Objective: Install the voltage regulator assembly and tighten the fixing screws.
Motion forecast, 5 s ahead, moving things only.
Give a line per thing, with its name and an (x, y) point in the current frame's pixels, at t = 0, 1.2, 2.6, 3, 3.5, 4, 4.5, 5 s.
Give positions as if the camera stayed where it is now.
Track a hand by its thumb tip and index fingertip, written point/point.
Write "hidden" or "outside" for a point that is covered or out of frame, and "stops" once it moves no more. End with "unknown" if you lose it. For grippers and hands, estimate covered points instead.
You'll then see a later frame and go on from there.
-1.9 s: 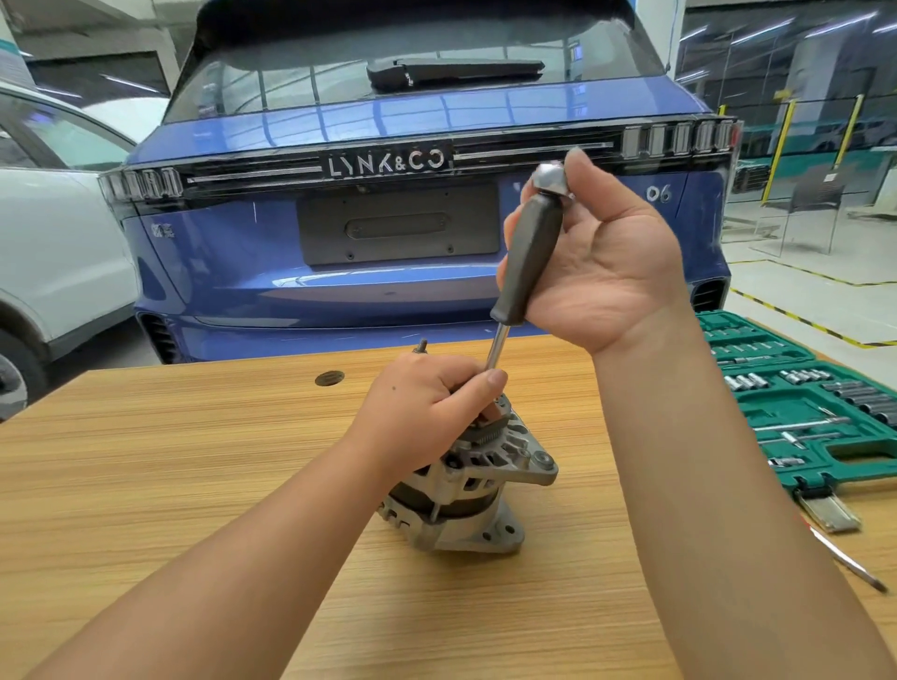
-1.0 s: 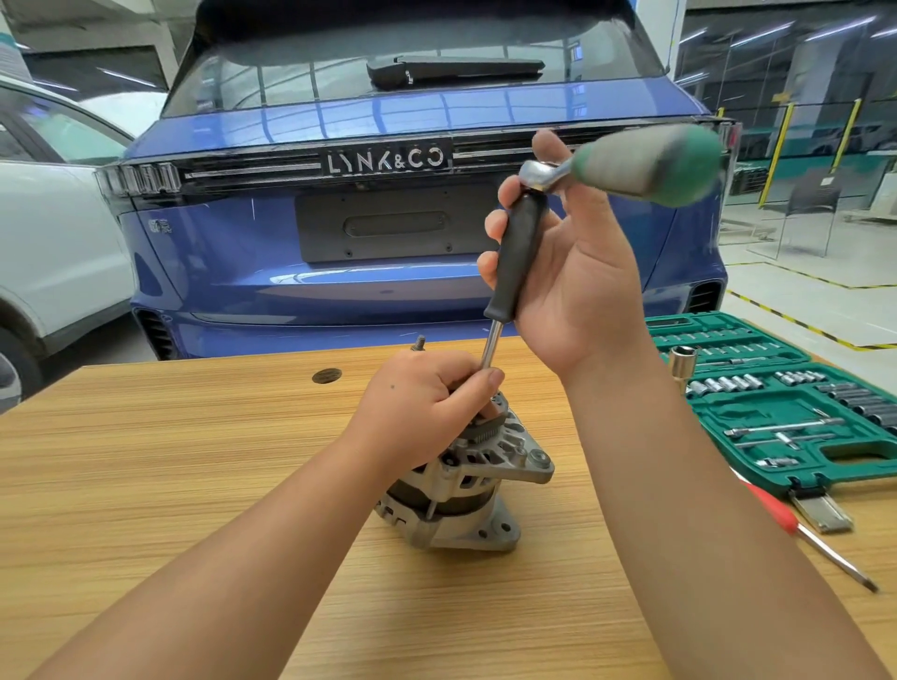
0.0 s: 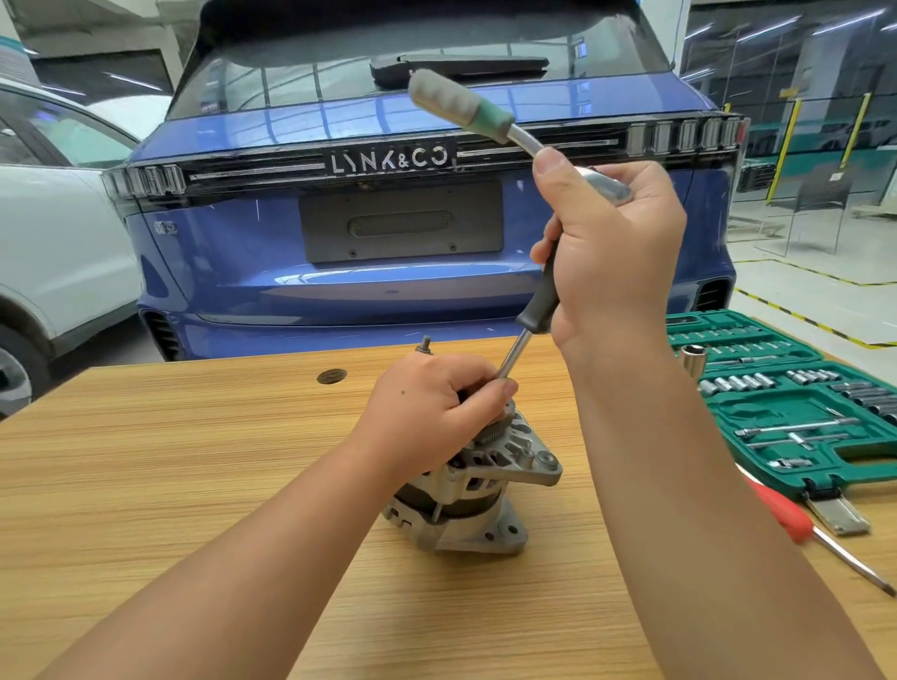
ratchet wrench with black-handled driver extension: (559, 252) (543, 240) (535, 243) (530, 243) (534, 242) (555, 249) (539, 243) (541, 244)
left hand: (507, 379)/(505, 408) (494, 376)/(492, 408) stops
right hand: (544, 161)/(576, 186) (556, 149)/(553, 177) (575, 151)/(551, 153) (598, 144)/(538, 149) (562, 154)/(547, 155) (610, 169)/(538, 175) (566, 159)/(550, 164) (613, 158)/(546, 166)

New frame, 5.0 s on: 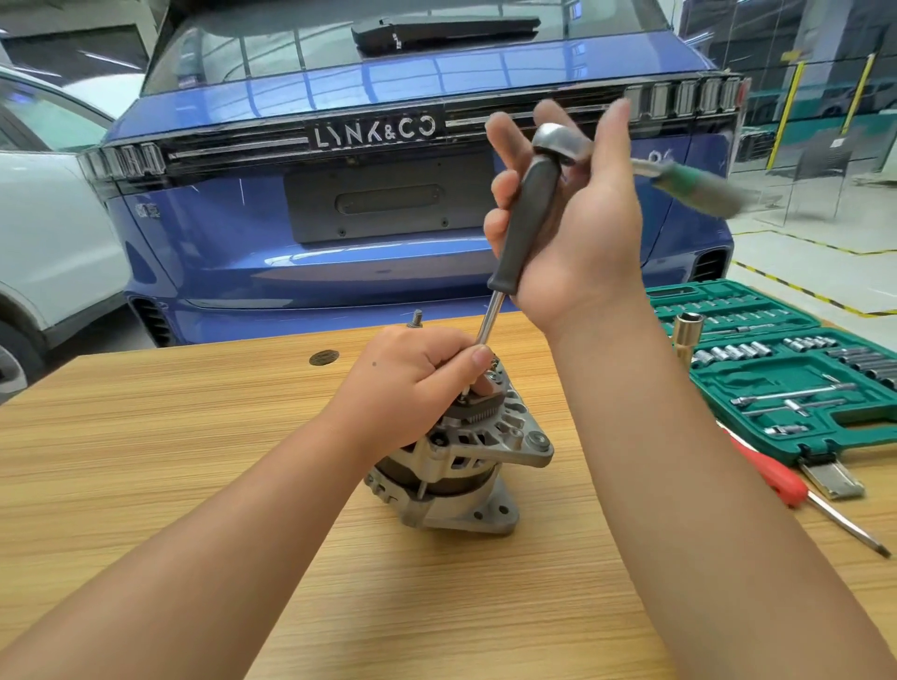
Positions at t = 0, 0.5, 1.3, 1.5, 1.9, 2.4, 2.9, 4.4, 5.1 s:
ratchet wrench with black-handled driver extension: (530, 208) (535, 211) (528, 211) (538, 214) (562, 222) (497, 204) (543, 220) (526, 212) (516, 208)
right hand: (605, 110)/(533, 122) (578, 116)/(546, 111) (581, 114)/(551, 129) (571, 133)/(537, 149) (572, 132)/(579, 153) (564, 123)/(531, 69) (545, 103)/(523, 122) (513, 151)/(538, 112) (589, 117)/(504, 105)

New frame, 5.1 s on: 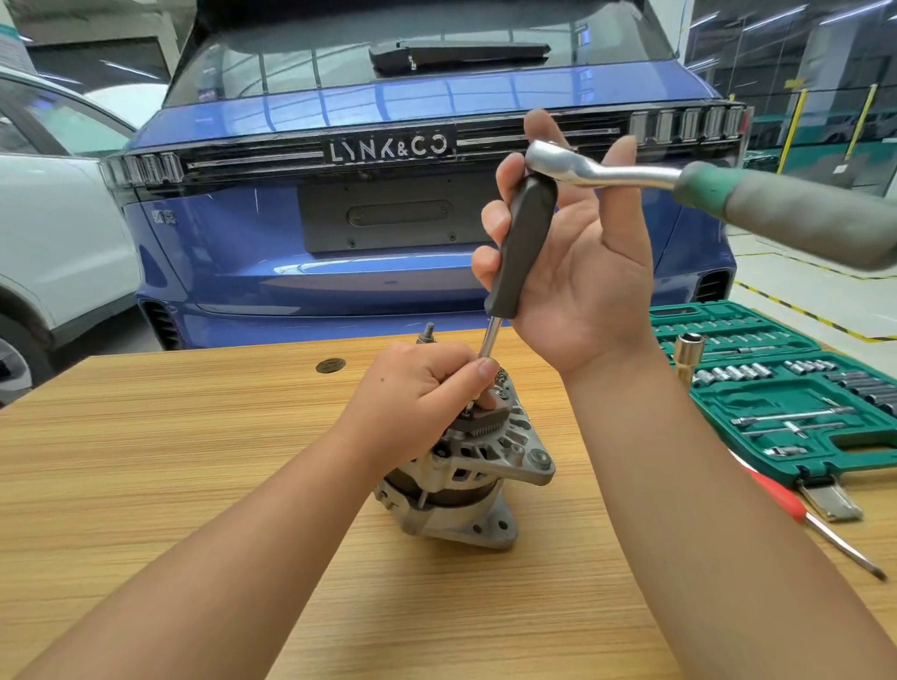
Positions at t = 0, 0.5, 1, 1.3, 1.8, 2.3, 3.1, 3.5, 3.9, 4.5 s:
ratchet wrench with black-handled driver extension: (527, 230) (544, 239) (526, 228) (550, 240) (529, 227) (553, 243) (528, 228) (546, 234) (528, 227) (553, 238)
right hand: (598, 148)/(518, 136) (527, 172)/(540, 142) (576, 158)/(525, 117) (551, 148)/(527, 175) (548, 187)/(534, 113) (554, 148)/(540, 177) (588, 146)/(528, 122) (523, 159)/(528, 174) (561, 184)/(534, 113) (534, 166)/(534, 184)

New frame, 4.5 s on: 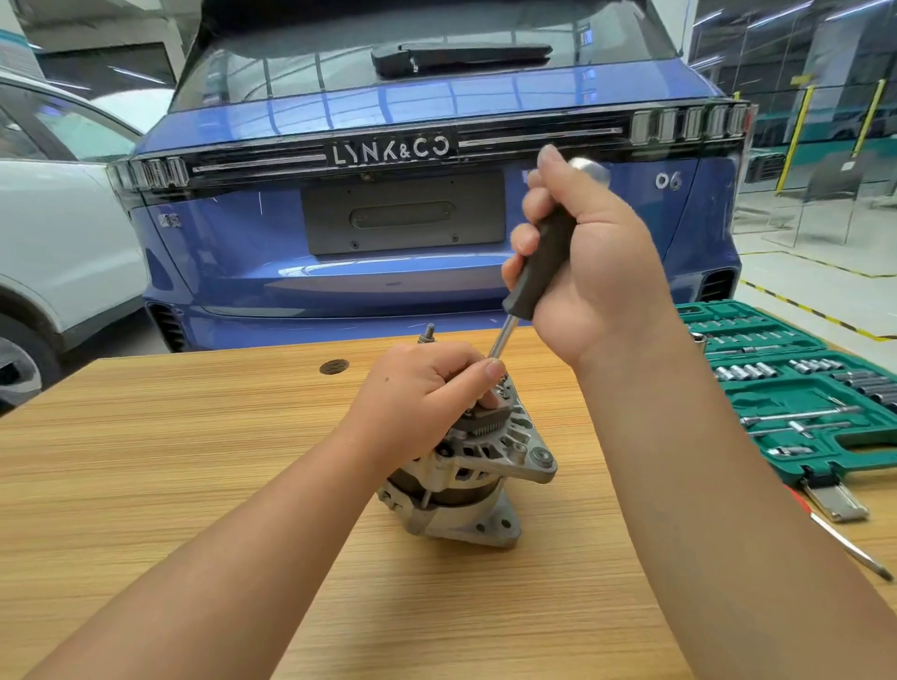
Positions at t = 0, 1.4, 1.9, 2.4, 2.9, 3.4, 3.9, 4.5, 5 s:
ratchet wrench with black-handled driver extension: (551, 238) (518, 236) (507, 224) (518, 230) (515, 225) (539, 234) (517, 227) (525, 237) (514, 227)
right hand: (532, 168)/(532, 186) (510, 177)/(530, 122) (586, 145)/(511, 111) (514, 176)/(501, 175) (566, 173)/(524, 114) (507, 172)/(504, 178) (549, 178)/(522, 115) (520, 172)/(542, 125) (578, 143)/(514, 121)

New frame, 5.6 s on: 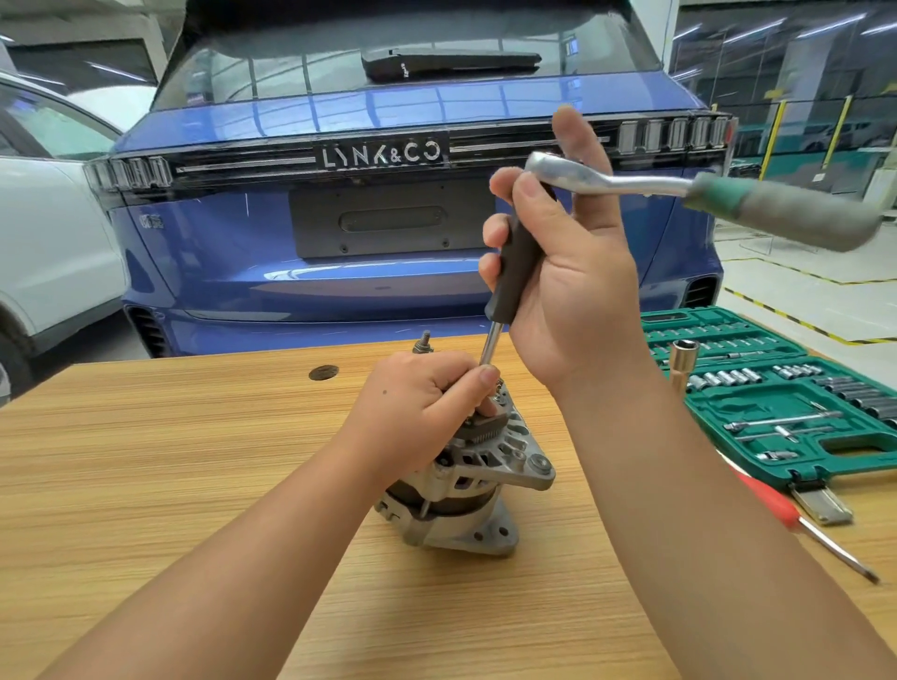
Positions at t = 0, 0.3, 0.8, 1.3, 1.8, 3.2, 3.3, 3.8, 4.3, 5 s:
ratchet wrench with black-handled driver extension: (521, 244) (519, 238) (540, 256) (516, 238) (544, 255) (517, 244) (515, 243) (520, 237) (516, 247) (527, 239)
right hand: (513, 185)/(537, 125) (575, 184)/(528, 125) (533, 161)/(525, 194) (535, 198)/(521, 127) (530, 168)/(526, 194) (504, 187)/(528, 120) (511, 195)/(523, 121) (576, 159)/(514, 147) (498, 186)/(526, 131) (573, 155)/(523, 166)

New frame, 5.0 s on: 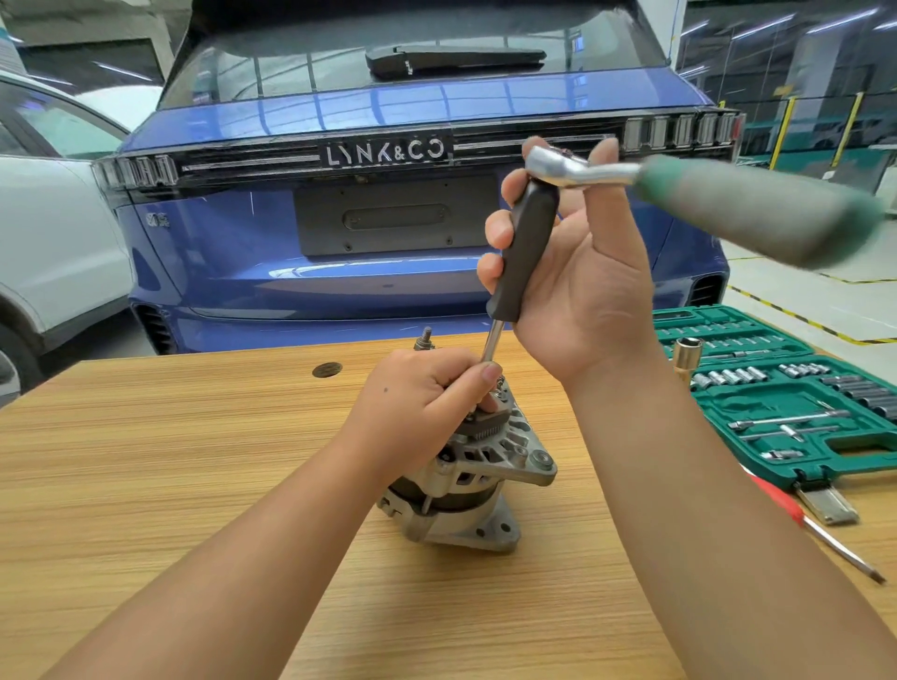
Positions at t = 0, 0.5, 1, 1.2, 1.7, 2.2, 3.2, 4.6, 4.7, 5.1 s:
ratchet wrench with black-handled driver extension: (528, 234) (522, 241) (532, 240) (535, 239) (535, 241) (561, 232) (551, 236) (532, 248) stops
silver car alternator: (458, 470) (457, 469) (457, 469) (458, 469) (456, 465) (453, 461) (448, 458) (444, 482) stops
left hand: (487, 360)/(492, 401) (489, 360)/(493, 399) (492, 360)/(496, 398) (493, 362)/(496, 399) (449, 335)/(478, 345) (383, 302)/(428, 322) (447, 337)/(430, 334) (410, 347)/(409, 376) stops
right hand: (575, 149)/(524, 160) (507, 186)/(529, 130) (542, 158)/(532, 138) (543, 159)/(538, 144) (543, 161)/(544, 153) (581, 151)/(583, 147) (565, 157)/(562, 154) (596, 161)/(527, 197) (591, 163)/(523, 201) (600, 170)/(528, 202)

